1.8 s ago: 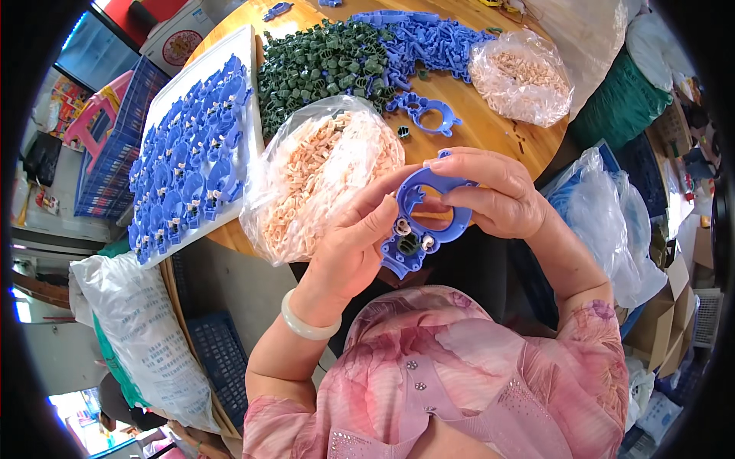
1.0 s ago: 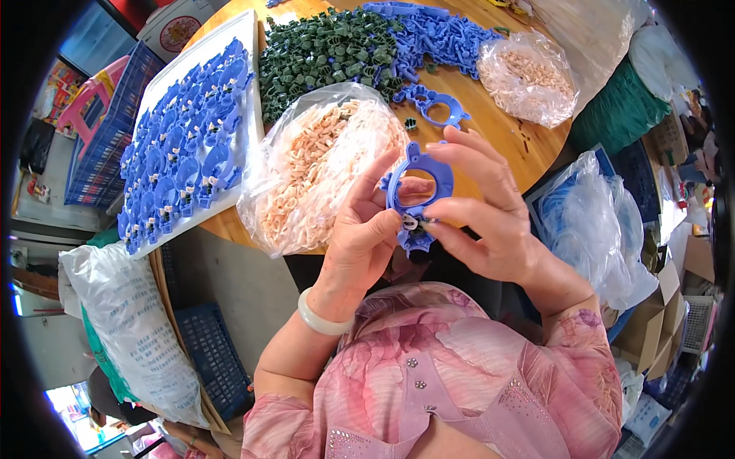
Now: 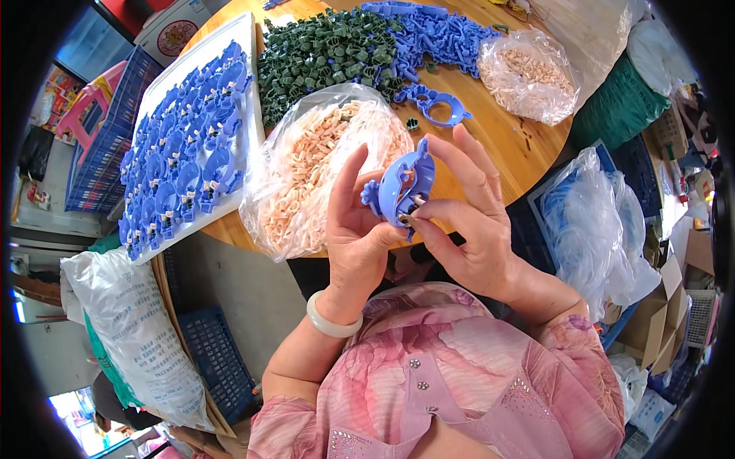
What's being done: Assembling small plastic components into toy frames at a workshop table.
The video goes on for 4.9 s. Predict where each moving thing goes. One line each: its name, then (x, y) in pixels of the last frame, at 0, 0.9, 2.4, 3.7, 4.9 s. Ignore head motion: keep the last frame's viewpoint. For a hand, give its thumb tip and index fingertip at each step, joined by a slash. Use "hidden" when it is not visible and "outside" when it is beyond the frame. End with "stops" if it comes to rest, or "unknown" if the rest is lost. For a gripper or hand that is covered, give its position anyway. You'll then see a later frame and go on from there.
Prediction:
blue ring-shaped toy frame: (402, 189) (387, 191) (394, 186) (444, 184) (449, 203)
left hand: (412, 232)/(359, 149) (386, 216)/(357, 153) (403, 225)/(352, 149) (432, 248)/(454, 222) (416, 201)/(421, 183)
right hand: (424, 223)/(427, 214) (407, 216)/(410, 209) (415, 209)/(422, 202) (450, 160)/(446, 157) (474, 134)/(475, 146)

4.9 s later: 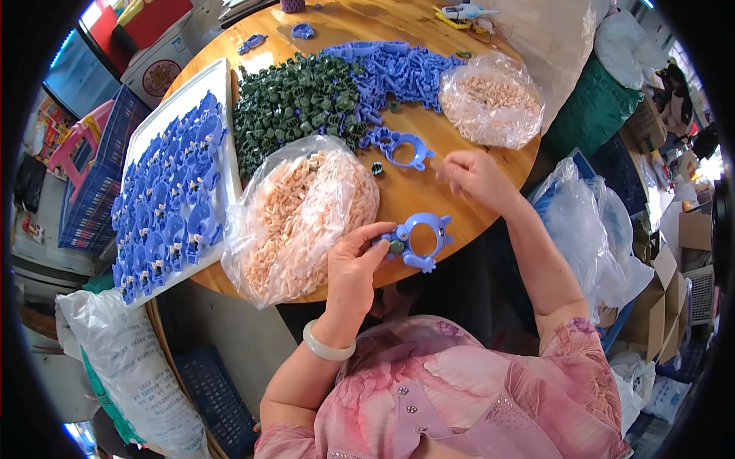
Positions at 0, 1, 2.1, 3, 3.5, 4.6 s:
blue ring-shaped toy frame: (418, 241) (418, 242) (418, 241) (419, 242) (415, 242) (415, 219)
small blue plastic clip: hidden (434, 128) (407, 227) (411, 229) (410, 229) (425, 235)
left hand: (386, 242)/(390, 224) (390, 242)/(395, 226) (391, 234)/(397, 221) (398, 233)/(402, 222) (398, 231)/(402, 220) (387, 231)/(388, 207)
right hand: (439, 170)/(441, 181) (435, 134)/(440, 134) (424, 227)/(413, 225) (423, 223)/(421, 221) (425, 230)/(417, 220) (443, 229)/(437, 202)

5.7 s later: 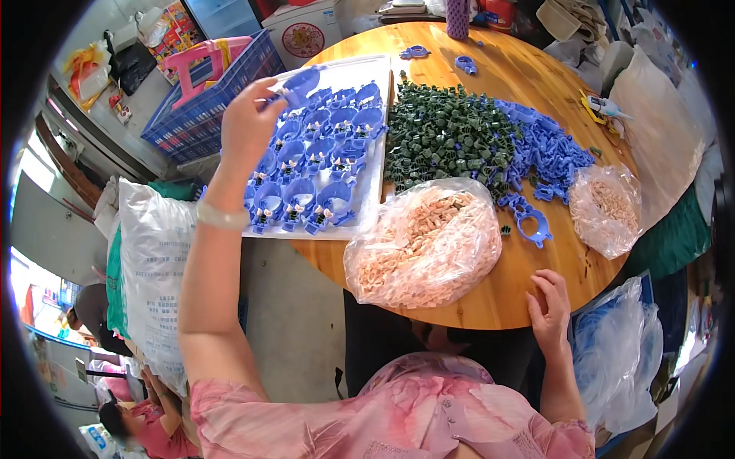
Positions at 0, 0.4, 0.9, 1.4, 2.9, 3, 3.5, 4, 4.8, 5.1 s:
blue ring-shaped toy frame: (295, 87) (310, 69) (341, 62) (349, 67) (371, 76) stops
left hand: (284, 103)/(277, 84) (303, 76)/(291, 63) (338, 68)/(325, 55) (346, 71)/(335, 61) (360, 72)/(355, 78) (354, 73)/(349, 78) (337, 141)/(338, 136) (343, 154)/(342, 150) (342, 138)/(344, 139) (461, 203)/(461, 201)

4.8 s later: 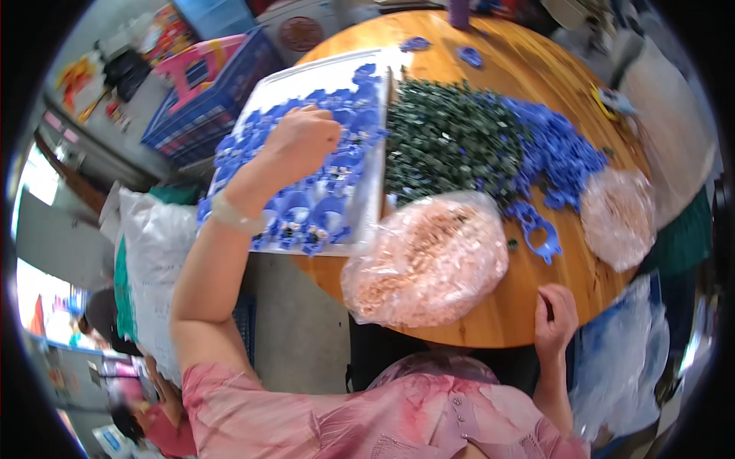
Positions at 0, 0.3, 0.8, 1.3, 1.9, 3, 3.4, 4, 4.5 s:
blue ring-shaped toy frame: (537, 232) (537, 232) (537, 232) (537, 232) (529, 315) (487, 298) (495, 293) (488, 295) (496, 311)
small dark green plastic piece: (512, 243) (512, 243) (512, 243) (512, 243) (512, 243) (528, 258) (506, 317) (497, 321) (494, 337)
small blue plastic clip: hidden (474, 233) (546, 258) (555, 248) (567, 236) stops
left hand: (329, 149)/(331, 150) (458, 220)/(458, 217) (549, 251)/(543, 256) (517, 317)/(513, 317) (507, 273)/(521, 264) (485, 322)/(497, 282) (499, 326)/(504, 275) (489, 325)/(497, 282) (486, 335)/(503, 294)
right hand: (544, 297)/(544, 291) (537, 294)/(539, 287) (549, 276)/(554, 260) (556, 249)/(564, 231) (555, 327)/(559, 322) (531, 267)/(532, 261) (511, 328)/(516, 323) (504, 333)/(505, 323) (521, 282)/(513, 274)

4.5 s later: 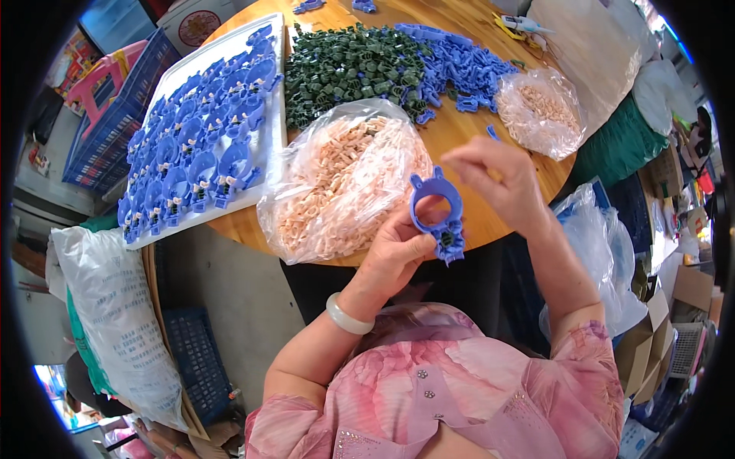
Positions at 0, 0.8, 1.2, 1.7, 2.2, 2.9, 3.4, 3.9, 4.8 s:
blue ring-shaped toy frame: (439, 215) (397, 239) (423, 221) (425, 219) (422, 216) (419, 219) (421, 221) (422, 219) (422, 206)
small dark green plastic piece: (446, 240) (411, 263) (430, 246) (434, 244) (433, 241) (431, 236) hidden hidden (432, 230)
small peach plastic piece: hidden (378, 153) (457, 215) (439, 235) (431, 243) (425, 246) (424, 245) (425, 245) (423, 229)
left hand: (435, 238)/(441, 195) (393, 268)/(406, 216) (414, 247)/(424, 199) (424, 246)/(420, 197) (427, 252)/(419, 197) (431, 259)/(411, 194) (431, 262)/(408, 193) (432, 259)/(412, 193) (422, 233)/(418, 186)
right hand: (455, 170)/(444, 164) (390, 158)/(380, 153) (471, 214)/(462, 209) (453, 239)/(448, 227) (438, 254)/(426, 239) (442, 251)/(443, 243) (441, 246)/(444, 242) (437, 249)/(443, 246) (440, 137)/(438, 132)

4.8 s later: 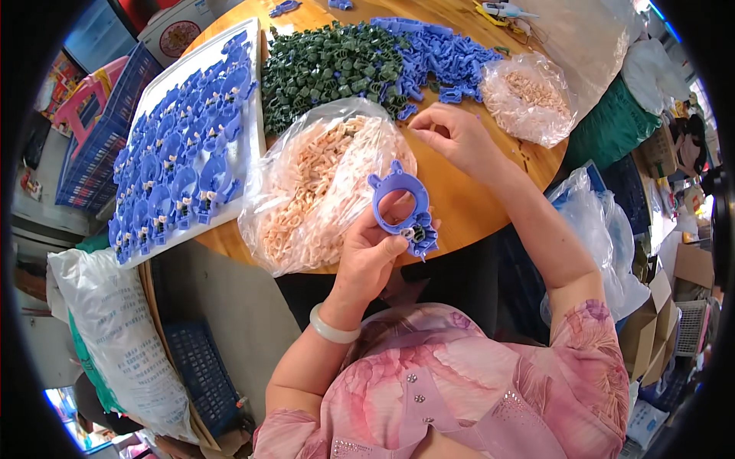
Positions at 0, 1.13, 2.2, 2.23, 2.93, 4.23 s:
blue ring-shaped toy frame: (403, 210) (457, 204) (441, 196) (440, 195) (440, 201) (449, 210)
small dark green plastic piece: (418, 233) (466, 232) (455, 220) (455, 220) (457, 220) (461, 225)
small peach plastic piece: (408, 233) (458, 228) (445, 219) (446, 219) (447, 225) (455, 234)
small peach plastic piece: hidden hidden (477, 184) (476, 189) (460, 208) (463, 217)
left hand: (406, 238)/(400, 187) (457, 235)/(453, 190) (446, 222)/(444, 179) (446, 223)/(443, 179) (451, 235)/(437, 181) (460, 247)/(442, 187)
right hand: (421, 134)/(419, 129) (505, 91)/(500, 79) (488, 185)/(488, 179) (485, 191)/(486, 184) (468, 217)/(472, 211) (471, 224)/(474, 218)

